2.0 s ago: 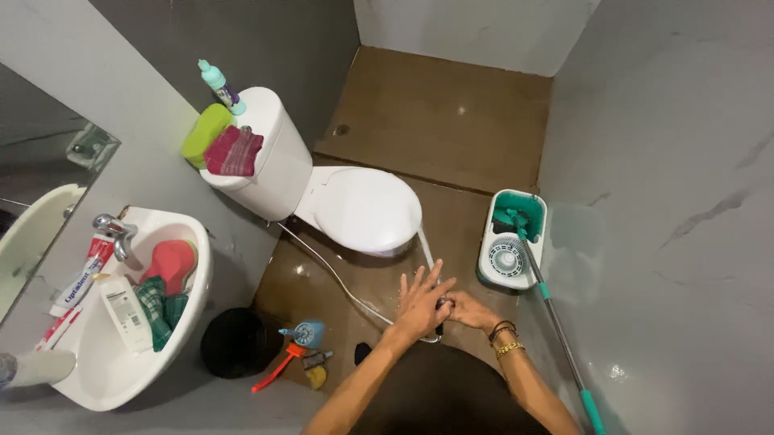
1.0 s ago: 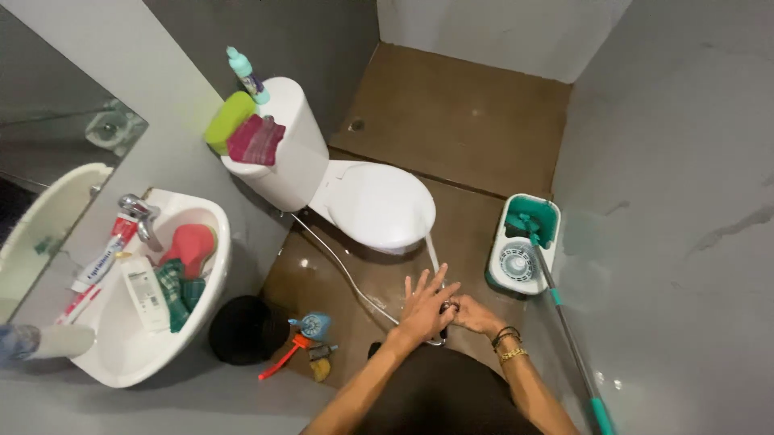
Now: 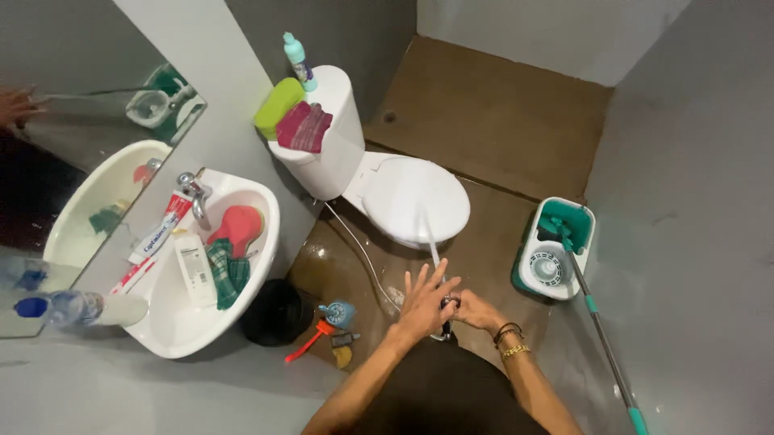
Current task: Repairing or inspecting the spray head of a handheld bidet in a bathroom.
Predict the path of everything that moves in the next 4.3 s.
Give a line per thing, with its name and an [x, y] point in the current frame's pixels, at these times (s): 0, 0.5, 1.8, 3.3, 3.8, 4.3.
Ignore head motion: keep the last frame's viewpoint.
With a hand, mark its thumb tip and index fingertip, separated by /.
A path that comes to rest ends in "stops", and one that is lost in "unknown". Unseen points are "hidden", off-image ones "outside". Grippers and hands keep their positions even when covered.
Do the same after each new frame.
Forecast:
handheld bidet sprayer with hose: [447, 311] [426, 303] [435, 289] [488, 288] stops
left hand: [453, 308]/[457, 280] [430, 300]/[433, 273] [445, 285]/[447, 255] [501, 298]/[506, 268] [502, 301]/[507, 272] [497, 300]/[499, 271]
right hand: [444, 310]/[452, 312] [423, 304]/[424, 298] [429, 295]/[432, 276] [488, 306]/[486, 300] [490, 307]/[490, 305] [482, 309]/[485, 308]

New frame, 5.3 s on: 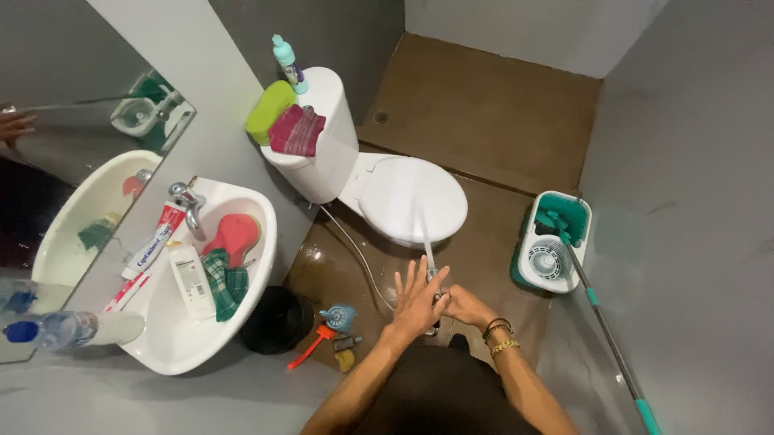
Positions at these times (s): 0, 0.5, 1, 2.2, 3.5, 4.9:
handheld bidet sprayer with hose: [437, 298] [421, 304] [424, 309] [465, 300] [479, 296] [428, 295]
left hand: [446, 299]/[446, 268] [430, 306]/[428, 274] [432, 311]/[432, 279] [475, 302]/[472, 269] [490, 302]/[485, 269] [435, 297]/[429, 264]
right hand: [433, 309]/[440, 308] [420, 314]/[423, 310] [423, 319]/[424, 315] [461, 311]/[468, 308] [478, 310]/[477, 304] [426, 306]/[420, 290]

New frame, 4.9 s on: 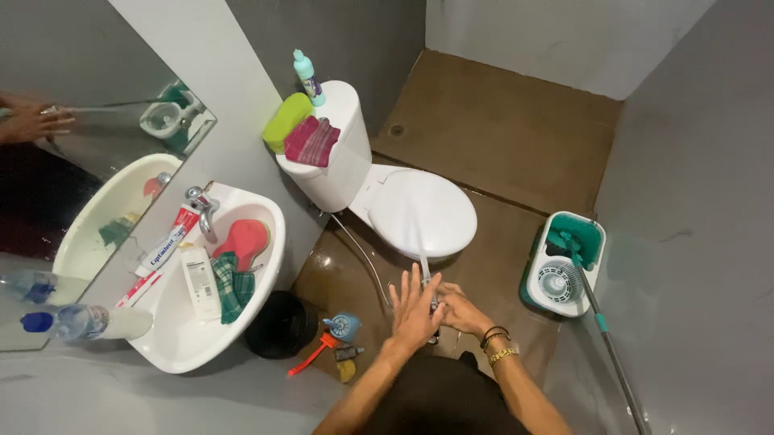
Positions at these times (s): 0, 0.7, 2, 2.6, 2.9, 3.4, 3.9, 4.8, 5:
handheld bidet sprayer with hose: [434, 306] [420, 308] [421, 313] [425, 315] [429, 317] [449, 308] [460, 304] [475, 293] [478, 292]
left hand: [442, 308]/[437, 274] [428, 309]/[423, 278] [427, 314]/[424, 281] [431, 317]/[428, 283] [438, 319]/[435, 284] [459, 310]/[453, 275] [469, 305]/[464, 271] [485, 293]/[478, 260] [488, 294]/[482, 261]
right hand: [432, 316]/[427, 300] [417, 322]/[418, 310] [418, 324]/[426, 316] [421, 325]/[427, 319] [428, 325]/[427, 318] [445, 318]/[452, 312] [459, 310]/[457, 302] [472, 302]/[466, 292] [473, 305]/[471, 292]

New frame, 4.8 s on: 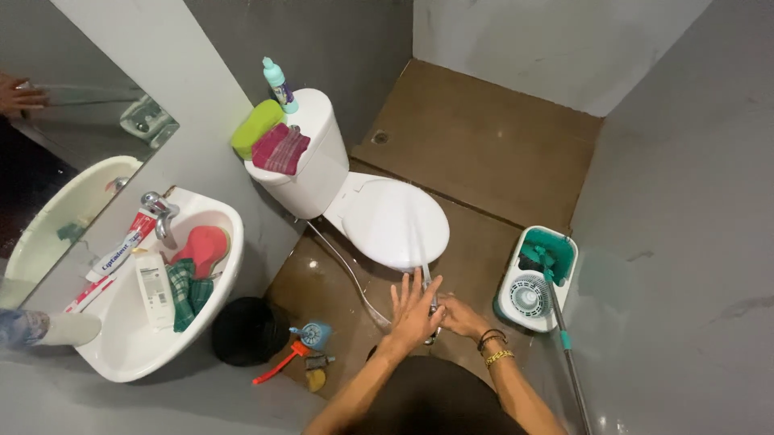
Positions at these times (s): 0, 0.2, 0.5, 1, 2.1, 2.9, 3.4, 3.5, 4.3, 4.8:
handheld bidet sprayer with hose: [434, 309] [438, 308] [444, 310] [449, 314] [458, 320] [438, 331] [424, 338] [422, 338] [397, 333] [390, 331]
left hand: [442, 311]/[438, 277] [445, 311]/[442, 278] [451, 312]/[449, 279] [456, 319]/[453, 285] [465, 328]/[463, 296] [445, 338]/[443, 306] [430, 343]/[430, 310] [429, 343]/[428, 310] [402, 339]/[402, 306] [395, 337]/[395, 305]
right hand: [431, 319]/[428, 308] [434, 321]/[433, 307] [437, 322]/[433, 310] [444, 327]/[439, 317] [455, 332]/[451, 326] [434, 348]/[439, 344] [422, 351]/[420, 343] [421, 349]/[429, 349] [395, 345]/[397, 335] [388, 343]/[393, 338]

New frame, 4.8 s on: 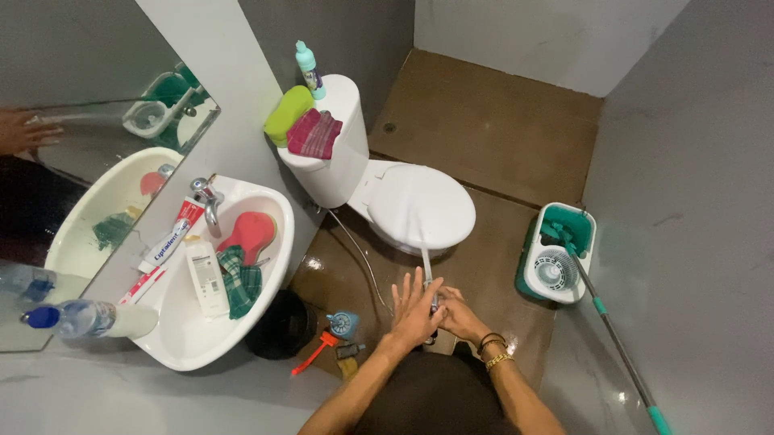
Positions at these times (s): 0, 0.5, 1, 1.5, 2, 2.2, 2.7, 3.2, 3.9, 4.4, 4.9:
handheld bidet sprayer with hose: [434, 307] [436, 310] [445, 311] [456, 304] [469, 304] [474, 304] [474, 306] [467, 311] [449, 311] [440, 311] [431, 306]
left hand: [442, 311]/[439, 280] [445, 313]/[440, 282] [454, 315]/[450, 283] [466, 306]/[460, 274] [477, 308]/[473, 276] [483, 308]/[479, 277] [483, 311]/[478, 279] [477, 314]/[471, 282] [458, 314]/[454, 281] [449, 314]/[445, 282] [440, 307]/[435, 275]
right hand: [431, 320]/[435, 316] [430, 324]/[430, 309] [439, 325]/[441, 319] [450, 317]/[448, 302] [464, 314]/[459, 300] [469, 316]/[463, 297] [468, 321]/[462, 305] [462, 322]/[457, 307] [442, 325]/[443, 312] [439, 324]/[433, 309] [425, 319]/[439, 318]

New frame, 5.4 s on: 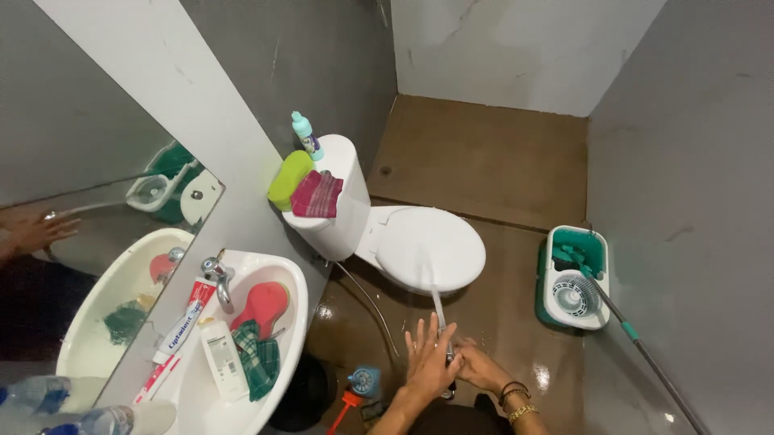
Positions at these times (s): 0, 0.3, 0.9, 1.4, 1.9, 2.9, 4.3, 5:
handheld bidet sprayer with hose: [450, 356] [450, 358] [463, 351] [484, 344] [498, 343] [482, 326] [475, 325] [476, 336]
left hand: [459, 359]/[450, 324] [460, 360]/[453, 325] [473, 352]/[463, 318] [495, 344]/[482, 311] [508, 343]/[494, 310] [492, 325]/[481, 291] [486, 320]/[478, 287] [487, 334]/[478, 301]
right hand: [448, 367]/[450, 356] [449, 371]/[455, 366] [462, 360]/[460, 347] [478, 357]/[476, 336] [495, 355]/[486, 342] [481, 335]/[476, 324] [468, 333]/[475, 319] [468, 348]/[470, 322]

